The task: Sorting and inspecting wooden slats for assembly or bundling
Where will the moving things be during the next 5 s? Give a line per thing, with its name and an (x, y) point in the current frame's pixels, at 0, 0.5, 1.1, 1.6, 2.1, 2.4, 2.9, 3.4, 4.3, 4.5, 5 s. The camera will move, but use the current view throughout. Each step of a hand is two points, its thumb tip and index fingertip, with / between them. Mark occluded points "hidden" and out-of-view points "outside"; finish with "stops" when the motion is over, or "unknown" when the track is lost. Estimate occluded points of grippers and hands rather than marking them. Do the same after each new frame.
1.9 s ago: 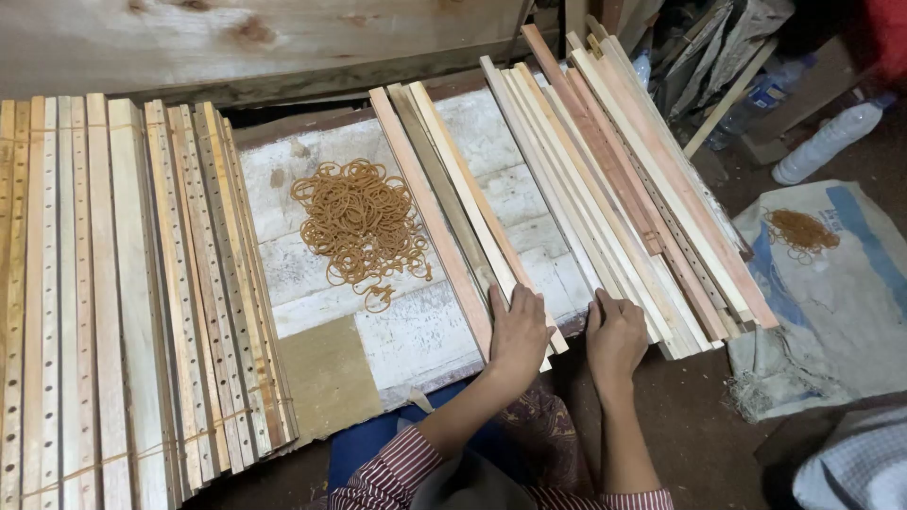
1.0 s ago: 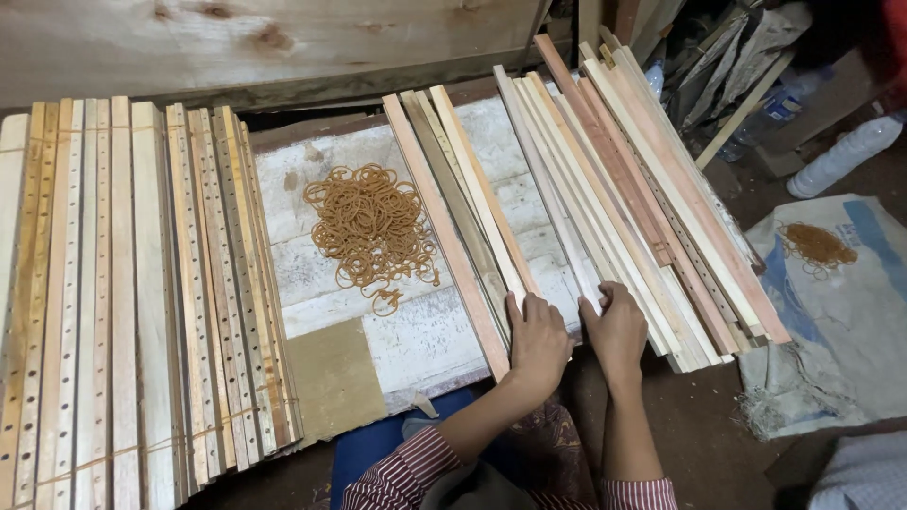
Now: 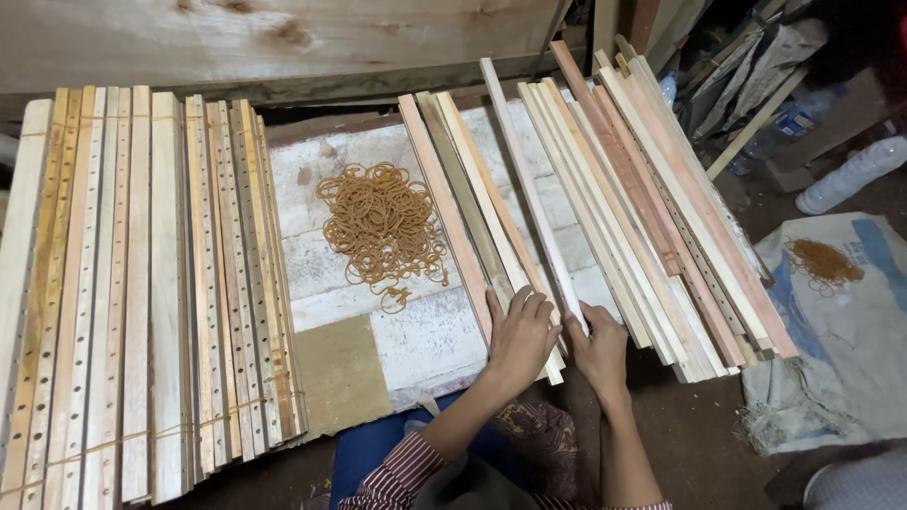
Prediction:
pale pinkish-white drilled slat: (536, 201) (386, 258) (336, 279) (333, 285) (333, 285) (333, 285) (333, 285) (327, 285) (359, 264) (464, 245) (276, 339)
orange drilled slat: (506, 222) (506, 222) (506, 222) (509, 226) (515, 222) (528, 192) (357, 259) (334, 275) (381, 258) (481, 248) (291, 347)
left hand: (558, 331)/(549, 311) (426, 356)/(428, 342) (378, 360)/(360, 344) (538, 352)/(538, 319) (552, 346)/(541, 307) (549, 334)/(536, 292) (395, 356)/(383, 331) (372, 362)/(363, 340) (388, 390)/(366, 360) (366, 411)/(364, 370) (98, 457)/(106, 384)
right hand: (568, 313)/(573, 302) (429, 386)/(429, 351) (384, 390)/(381, 361) (549, 319)/(558, 303) (561, 314)/(569, 297) (557, 317)/(566, 299) (406, 367)/(408, 349) (380, 373)/(386, 344) (362, 347)/(352, 337) (442, 287)/(446, 257) (499, 271)/(512, 246)

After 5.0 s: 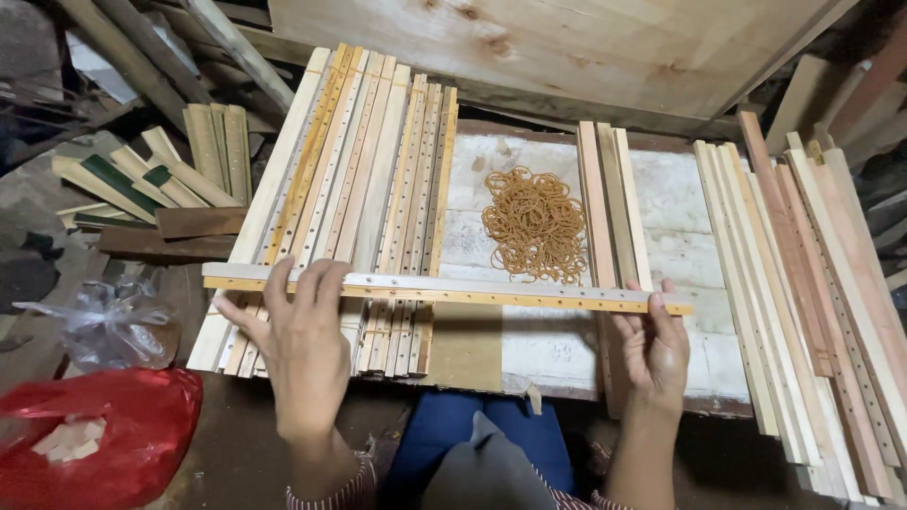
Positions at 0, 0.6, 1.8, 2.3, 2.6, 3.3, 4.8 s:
pale pinkish-white drilled slat: (446, 285) (363, 268) (363, 271) (362, 270) (365, 271) (368, 283) (593, 184)
orange drilled slat: (446, 297) (361, 281) (360, 281) (360, 281) (363, 282) (367, 292) (578, 183)
tan rubber band: hidden hidden hidden (588, 276) (615, 289) (576, 315) (555, 350)
left hand: (314, 320)/(345, 267) (489, 287)/(493, 254) (534, 299)/(530, 271) (533, 301)/(530, 273) (534, 304)/(532, 274) (548, 306)/(562, 278) (576, 325)/(573, 297)
right hand: (652, 299)/(664, 282) (575, 281)/(592, 268) (542, 286)/(545, 281) (565, 279)/(570, 271) (617, 287)/(620, 286) (619, 330)/(611, 321) (549, 335)/(544, 348)

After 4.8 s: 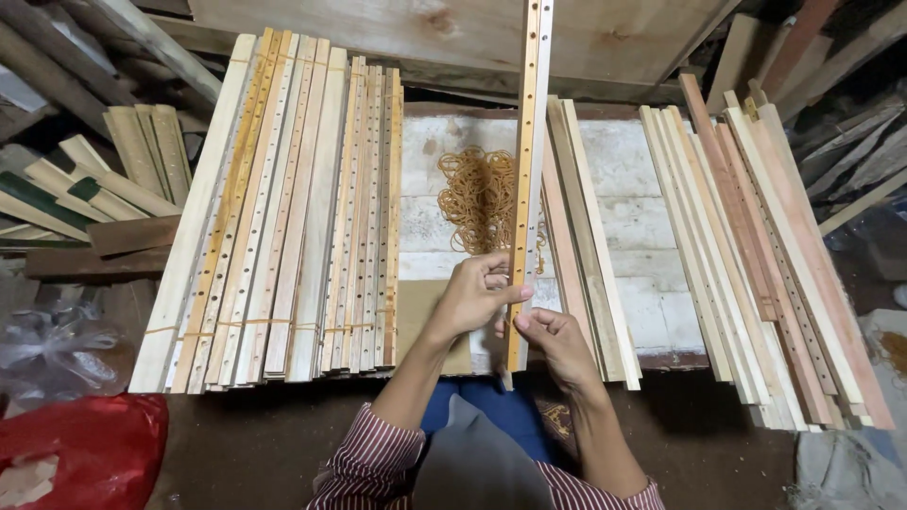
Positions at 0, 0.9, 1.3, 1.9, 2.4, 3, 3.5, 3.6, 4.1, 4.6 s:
pale pinkish-white drilled slat: (539, 156) (707, 282) (511, 295) (286, 261) (285, 259) (284, 256) (286, 259) (289, 258) (293, 262) (321, 258)
orange drilled slat: (524, 156) (703, 268) (510, 282) (286, 250) (285, 248) (283, 245) (286, 247) (288, 247) (292, 250) (323, 246)
tan rubber band: (516, 324) hidden hidden (80, 255) (90, 251) (82, 249) (85, 255) (89, 254) (85, 257) (130, 206)
tan rubber band: hidden hidden hidden hidden (539, 235) (538, 228) (538, 245) (528, 249) (502, 283) (517, 297)
left hand: (534, 298)/(529, 270) (492, 362)/(526, 321) (351, 332)/(405, 282) (461, 285)/(455, 225) (469, 274)/(469, 245) (469, 273)/(471, 243) (479, 271)/(468, 242) (481, 272)/(471, 243) (485, 274)/(488, 242) (496, 315)/(501, 292)
right hand: (509, 311)/(505, 324) (693, 277)/(689, 257) (698, 264)/(705, 235) (492, 246)/(493, 252) (531, 232)/(530, 231) (528, 226)/(536, 219) (543, 253)/(544, 243) (512, 272)/(520, 233) (547, 308)/(531, 341) (527, 299)/(524, 289)

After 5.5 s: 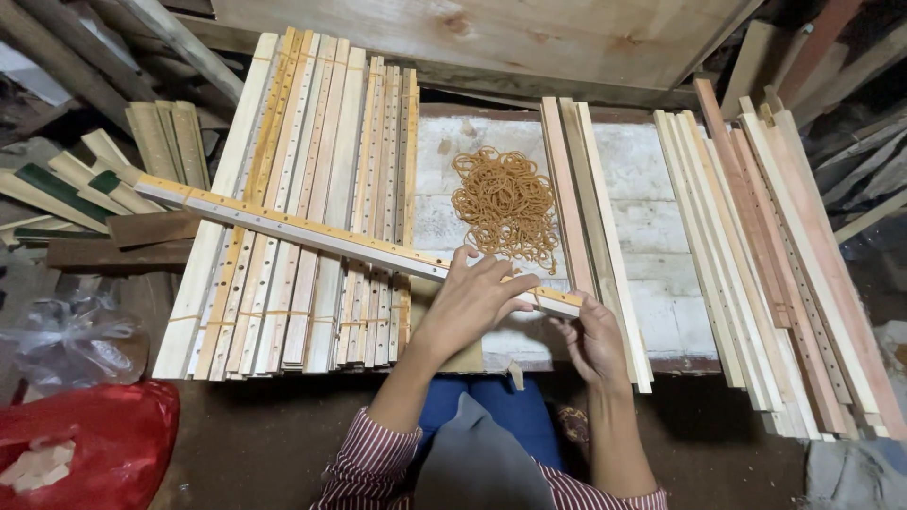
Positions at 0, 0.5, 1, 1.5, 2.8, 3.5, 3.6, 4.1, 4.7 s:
pale pinkish-white drilled slat: (360, 252) (363, 246) (368, 247) (369, 247) (480, 156) (519, 171) (530, 167) (515, 177) (399, 215)
orange drilled slat: (363, 241) (364, 236) (370, 235) (371, 234) (497, 152) (532, 171) (543, 166) (529, 176) (413, 216)
tan rubber band: (544, 302) (542, 290) (538, 307) (558, 305) (568, 329) (528, 340) (531, 332) (504, 350) (403, 320)
left hand: (531, 311)/(535, 287) (536, 300)/(541, 274) (535, 293)/(547, 263) (540, 297)/(547, 267) (564, 292)/(536, 246) (546, 311)/(543, 278) (544, 315)/(541, 290) (514, 322)/(512, 290) (384, 315)/(389, 295)
right hand: (575, 300)/(566, 302) (539, 297)/(557, 295) (526, 351)/(508, 349) (576, 323)/(579, 359) (567, 329)/(565, 309) (516, 344)/(514, 347) (513, 333)/(507, 337) (500, 346)/(495, 358) (403, 319)/(406, 287)

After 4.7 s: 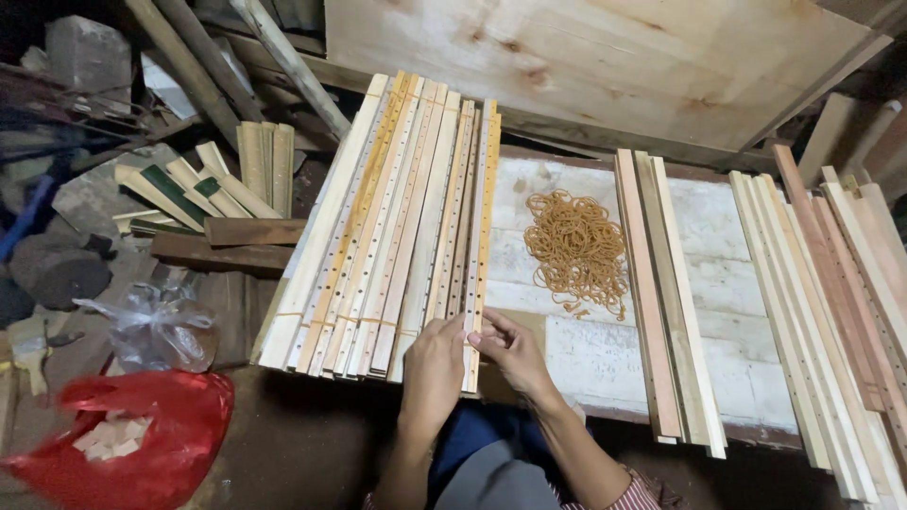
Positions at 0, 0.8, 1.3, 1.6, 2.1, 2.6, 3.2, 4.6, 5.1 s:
pale pinkish-white drilled slat: (475, 241) (464, 233) (451, 228) stops
orange drilled slat: (486, 244) (455, 232) stops
light peach wooden slat: (808, 309) (808, 309) (808, 309) (808, 309) (808, 309) (812, 303) (845, 281) (734, 295) (722, 289)
cream wooden slat: hidden hidden hidden hidden hidden (811, 307) hidden (782, 289) (727, 295)
left hand: (459, 331)/(464, 313) (479, 356)/(453, 338) (628, 376)/(622, 376) (739, 430)/(735, 417) (803, 433)/(798, 414) (808, 447)/(801, 430) (816, 429)/(791, 399) (735, 380)/(742, 355) (732, 376)/(751, 342)
right hand: (471, 339)/(475, 310) (445, 321)/(463, 324) (621, 366)/(612, 354) (786, 408)/(789, 395) (826, 422)/(856, 419) (818, 422)/(845, 416) (866, 415)/(863, 408) (788, 397)/(803, 389) (735, 379)/(750, 371)

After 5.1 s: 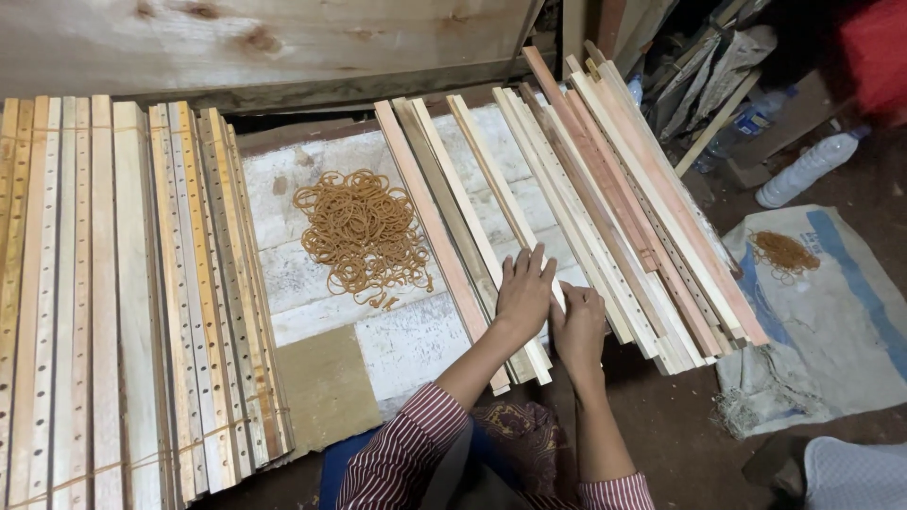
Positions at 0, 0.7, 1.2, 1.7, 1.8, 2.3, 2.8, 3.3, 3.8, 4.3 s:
pale whitish wooden slat: (560, 211) (560, 211) (565, 215) (564, 216) (564, 217) (558, 222) (539, 226) stops
left hand: (548, 299)/(552, 261) (540, 285)/(540, 267) (538, 286)/(541, 267) (539, 288)/(542, 266) (540, 287)/(543, 267) (541, 289)/(542, 265) (560, 288)/(563, 262) (576, 305)/(558, 265) stops
right hand: (551, 300)/(562, 285) (605, 289)/(617, 278) (592, 289)/(604, 272) (593, 292)/(602, 274) (594, 291)/(604, 274) (575, 284)/(584, 271) (557, 295)/(566, 272) (623, 290)/(629, 279) (631, 291)/(619, 281) (634, 284)/(627, 277)

